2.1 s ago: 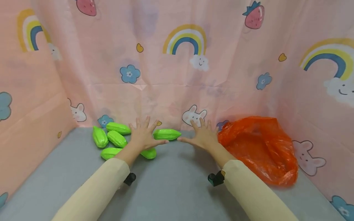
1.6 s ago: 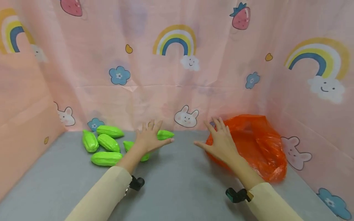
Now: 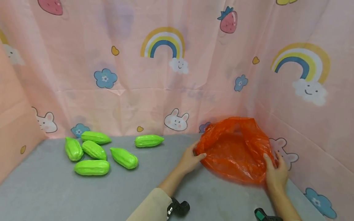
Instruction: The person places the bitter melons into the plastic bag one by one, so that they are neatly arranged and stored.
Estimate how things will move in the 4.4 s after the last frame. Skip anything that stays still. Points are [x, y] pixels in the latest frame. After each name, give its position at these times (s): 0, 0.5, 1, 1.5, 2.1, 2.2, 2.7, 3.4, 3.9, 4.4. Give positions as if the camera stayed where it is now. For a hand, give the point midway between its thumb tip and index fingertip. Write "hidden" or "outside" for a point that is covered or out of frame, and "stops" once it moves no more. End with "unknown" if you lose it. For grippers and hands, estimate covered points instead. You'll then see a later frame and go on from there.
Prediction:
orange plastic bag: [236, 150] [229, 152] [225, 152] stops
green bitter melon: [149, 141] [149, 141] [149, 141] [149, 141] [149, 141] [149, 141] [157, 140] [160, 141] [165, 139] [176, 138]
left hand: [208, 145] [197, 144] [191, 143] [184, 136] [164, 133] [163, 134] [163, 137] [168, 140] [172, 138] [182, 136]
right hand: [276, 151] [265, 152] [257, 153] stops

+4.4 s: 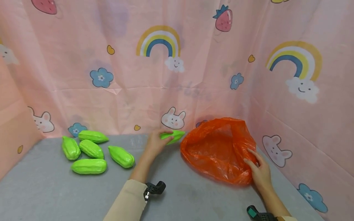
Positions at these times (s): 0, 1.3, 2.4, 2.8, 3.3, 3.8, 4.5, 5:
green bitter melon: [172, 137] [197, 141] [200, 145] stops
left hand: [179, 134] [203, 140] [207, 145] [207, 147] [207, 150] stops
right hand: [251, 152] [251, 152] [253, 152] [253, 151] [258, 149] [259, 148] stops

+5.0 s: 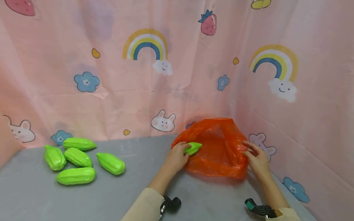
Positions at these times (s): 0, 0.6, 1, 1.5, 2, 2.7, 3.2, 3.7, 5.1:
green bitter melon: [111, 163] [111, 163] [111, 163] [111, 163] [111, 163] [111, 163] [111, 163] [116, 160] [126, 156]
left hand: [195, 149] [195, 148] [194, 145] [178, 140] [157, 140] [129, 144] [116, 147] [118, 149] [132, 152]

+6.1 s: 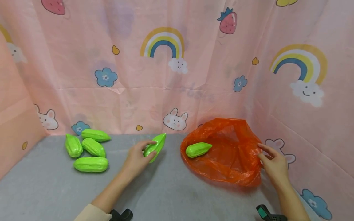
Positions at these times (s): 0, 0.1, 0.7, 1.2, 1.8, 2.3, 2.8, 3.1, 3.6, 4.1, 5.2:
green bitter melon: [155, 147] [157, 147] [173, 142] [188, 140] [202, 142] [207, 150] [210, 154] [210, 158] [210, 159] [208, 157] [207, 158]
left hand: [162, 147] [164, 147] [180, 145] [194, 142] [206, 144] [213, 150] [215, 155] [216, 158] [216, 161] [213, 159] [203, 152]

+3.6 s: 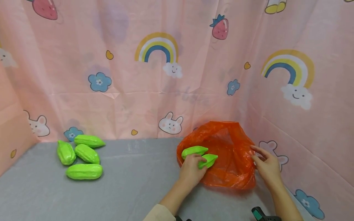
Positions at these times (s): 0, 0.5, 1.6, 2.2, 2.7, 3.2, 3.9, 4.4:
left hand: [211, 163] [208, 161] [198, 155] [176, 151] [159, 151] [147, 152] [122, 154] [110, 157]

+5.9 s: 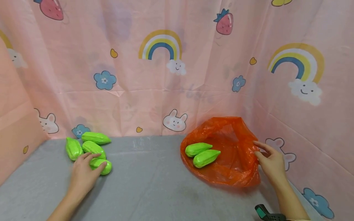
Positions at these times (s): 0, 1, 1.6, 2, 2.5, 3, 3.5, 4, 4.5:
green bitter melon: [96, 165] [110, 163] [119, 159] [125, 159] [133, 157] [135, 157] [134, 153] [133, 151] [145, 148]
left hand: [109, 159] [114, 155] [126, 153] [134, 151] [141, 151] [142, 147] [144, 148] [144, 146] [156, 144]

